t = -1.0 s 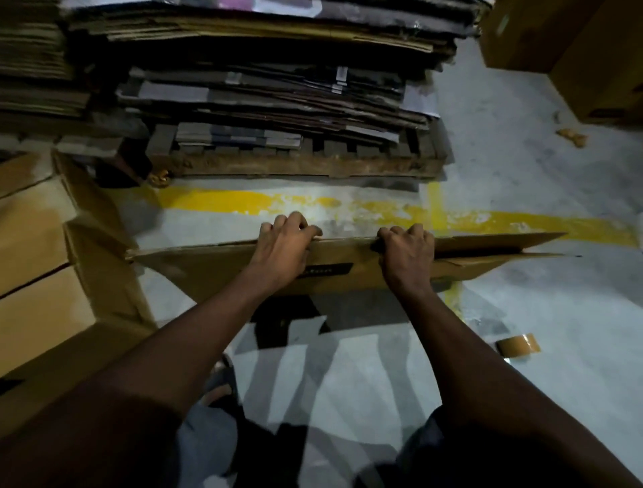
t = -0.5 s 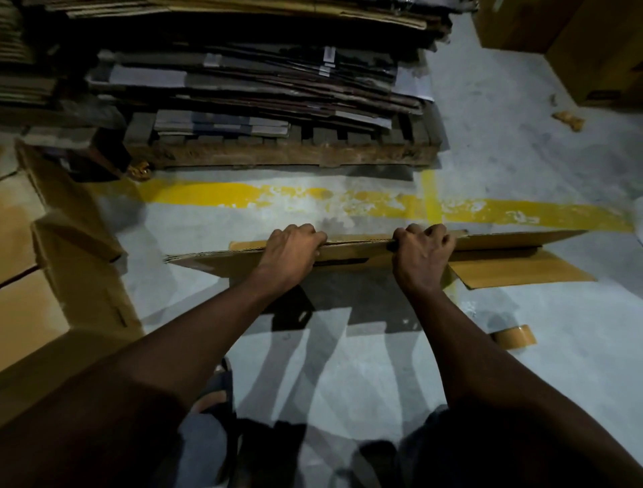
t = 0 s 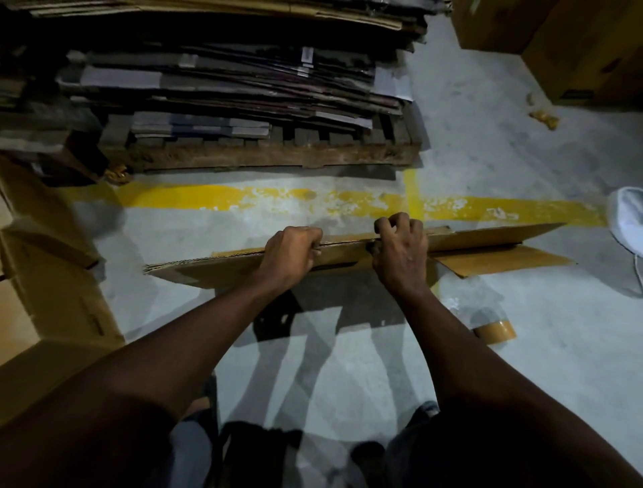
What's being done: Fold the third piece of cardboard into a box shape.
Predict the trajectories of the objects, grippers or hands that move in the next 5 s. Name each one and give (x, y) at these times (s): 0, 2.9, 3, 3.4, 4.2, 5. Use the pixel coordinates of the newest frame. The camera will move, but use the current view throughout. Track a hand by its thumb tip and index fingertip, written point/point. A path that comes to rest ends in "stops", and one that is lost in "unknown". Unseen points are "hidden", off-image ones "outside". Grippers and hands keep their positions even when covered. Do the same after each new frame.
brown cardboard box: (352, 256) (349, 261) (353, 263) (350, 267) (355, 278) (354, 267)
left hand: (310, 252)/(312, 252) (285, 198)/(283, 189) (275, 206)/(280, 179) (243, 271)/(227, 231) (318, 343)/(311, 317) (346, 232)/(346, 198)

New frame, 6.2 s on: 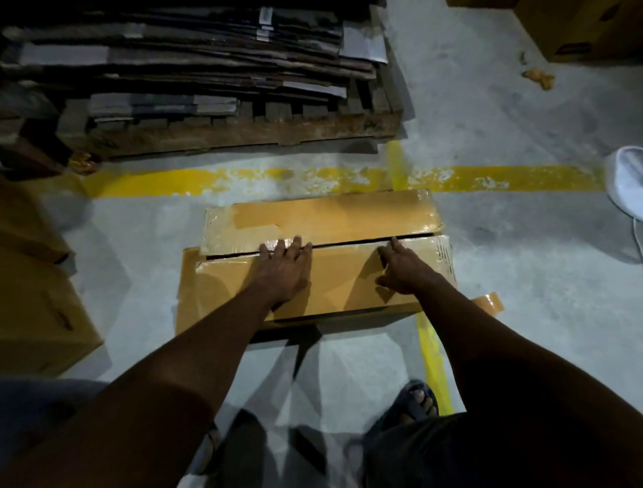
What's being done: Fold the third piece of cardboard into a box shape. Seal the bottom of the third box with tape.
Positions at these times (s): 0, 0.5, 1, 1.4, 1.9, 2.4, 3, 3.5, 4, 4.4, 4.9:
brown cardboard box: (323, 258) (317, 260) (310, 264) (327, 261) (327, 261) (327, 261) (327, 261) (327, 261) (327, 261) (327, 261) (322, 255)
roll of brown packing tape: (487, 304) (487, 304) (487, 304) (487, 304) (508, 298) (501, 205) (218, 217) (222, 211) (233, 222) (208, 227) (162, 262)
yellow and black scissors: (477, 363) (477, 363) (477, 363) (480, 352) (514, 353) (558, 275) (264, 213) (292, 261) (295, 240) (284, 224) (284, 213)
left hand: (309, 276)/(306, 241) (343, 278)/(329, 242) (453, 291)/(453, 254) (475, 323)/(490, 298) (504, 308)/(511, 273) (481, 191)/(484, 208) (191, 216)/(200, 207) (224, 225)/(210, 204) (237, 230)/(241, 200) (217, 215)/(216, 206) (172, 217)/(169, 228)
right hand: (378, 281)/(381, 249) (395, 288)/(399, 255) (495, 315)/(505, 314) (477, 335)/(475, 345) (493, 336)/(508, 339) (508, 263)/(524, 249) (261, 218)/(269, 206) (255, 237)/(253, 232) (263, 228)/(269, 243) (247, 220)/(252, 225) (263, 214)/(264, 207)

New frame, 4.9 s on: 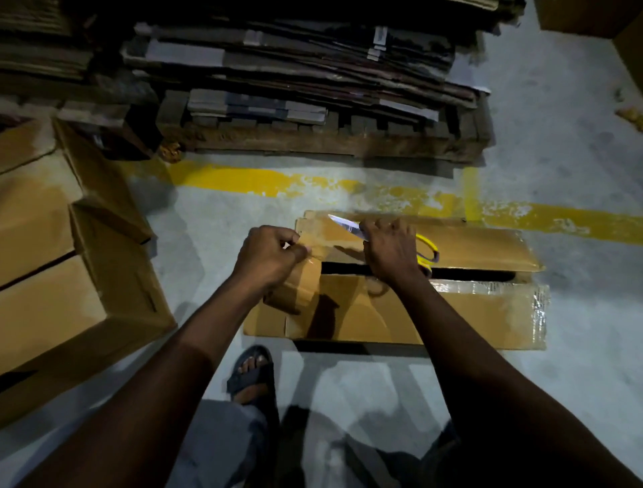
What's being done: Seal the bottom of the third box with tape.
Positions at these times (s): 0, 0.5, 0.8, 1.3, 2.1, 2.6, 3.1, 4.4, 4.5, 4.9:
brown cardboard box: (407, 284) (412, 286) (414, 289) (414, 291) (405, 290) (405, 290) (405, 290) (426, 290) stops
roll of brown packing tape: (294, 285) (315, 287) (330, 275) (327, 283) (333, 269) (331, 266) (334, 267) (396, 273) (411, 274) (404, 273)
left hand: (309, 243)/(304, 253) (316, 237)/(310, 252) (314, 227)/(313, 234) (295, 258)/(294, 262) (280, 268)/(283, 273) (280, 269)/(280, 273) (284, 273)/(264, 266) (357, 290)/(334, 258) (357, 289)/(334, 258) (395, 288)/(372, 258)
right hand: (370, 242)/(368, 233) (364, 245)/(364, 233) (366, 257)/(366, 250) (345, 302)/(353, 269) (341, 273)/(345, 250) (338, 273)/(338, 246) (353, 272)/(346, 244) (386, 281)/(399, 255) (416, 277)/(422, 253) (413, 277)/(413, 246)

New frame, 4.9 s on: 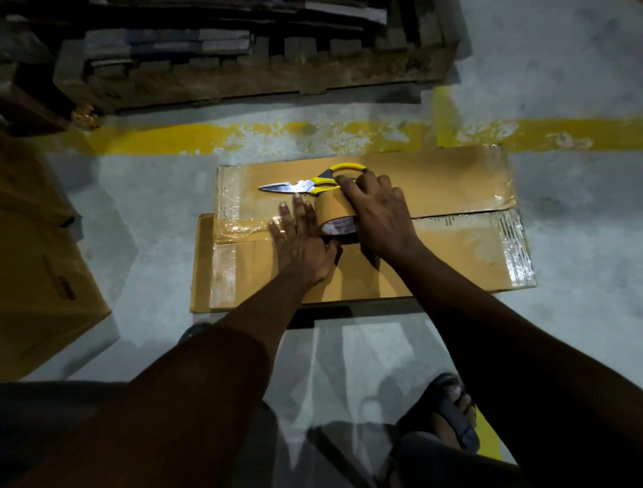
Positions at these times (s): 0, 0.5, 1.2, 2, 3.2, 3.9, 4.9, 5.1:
brown cardboard box: (367, 229) (370, 233) (370, 230) (316, 239) (324, 242) (327, 242) stops
roll of brown packing tape: (338, 213) (423, 204) (406, 206) (384, 227) (465, 233) (482, 237) (507, 242) (510, 251)
left hand: (335, 236)/(304, 202) (354, 245)/(331, 206) (399, 255)/(385, 213) (370, 253)/(345, 211) (409, 260)/(392, 215) (415, 258)/(393, 214) (436, 272)/(420, 225) (439, 271)/(425, 227)
right hand: (353, 217)/(346, 178) (410, 222)/(439, 179) (422, 217)/(430, 179) (403, 244)/(428, 220) (462, 235)/(480, 201) (478, 236)/(489, 200) (523, 245)/(536, 208) (519, 258)/(529, 235)

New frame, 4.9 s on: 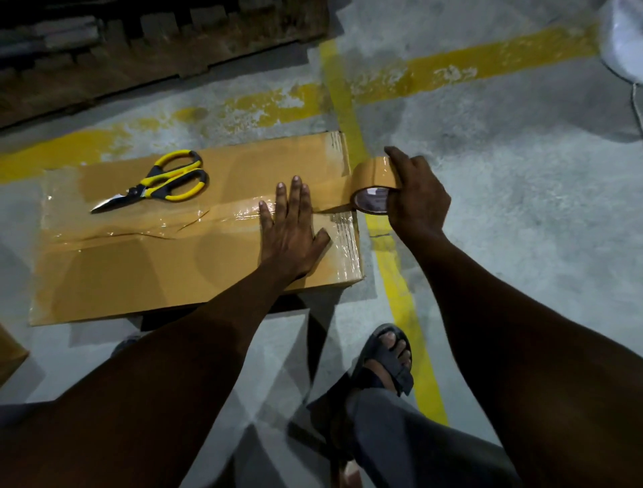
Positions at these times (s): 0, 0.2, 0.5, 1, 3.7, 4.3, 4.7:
brown cardboard box: (199, 229) (199, 228) (197, 228) (192, 226) (241, 224) stops
roll of brown packing tape: (375, 186) (382, 193) (379, 204) (375, 203) (407, 193) (410, 191) (396, 197)
yellow and black scissors: (153, 185) (153, 185) (153, 185) (153, 185) (448, 201) (453, 196) (457, 200)
left hand: (324, 230)/(301, 188) (326, 229)/(307, 189) (365, 232)/(351, 187) (226, 247)/(210, 211) (379, 170)/(387, 160) (404, 163)/(396, 174) (393, 144)/(395, 157)
right hand: (392, 185)/(395, 145) (391, 199)/(401, 174) (391, 207)/(394, 182) (266, 238)/(274, 201) (408, 193)/(417, 197) (411, 193)/(421, 197) (409, 205)/(418, 221)

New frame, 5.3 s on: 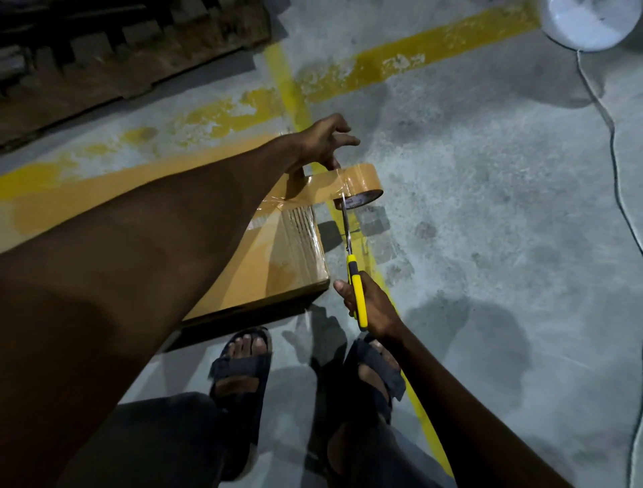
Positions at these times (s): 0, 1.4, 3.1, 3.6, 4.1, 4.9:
brown cardboard box: (176, 239) (176, 239) hidden (140, 249) (177, 236) (270, 197)
roll of brown packing tape: (356, 186) (349, 168) hidden hidden hidden (63, 214)
yellow and black scissors: (353, 267) (342, 265) outside stops
right hand: (332, 279)/(348, 293) (333, 259)/(345, 290) unknown

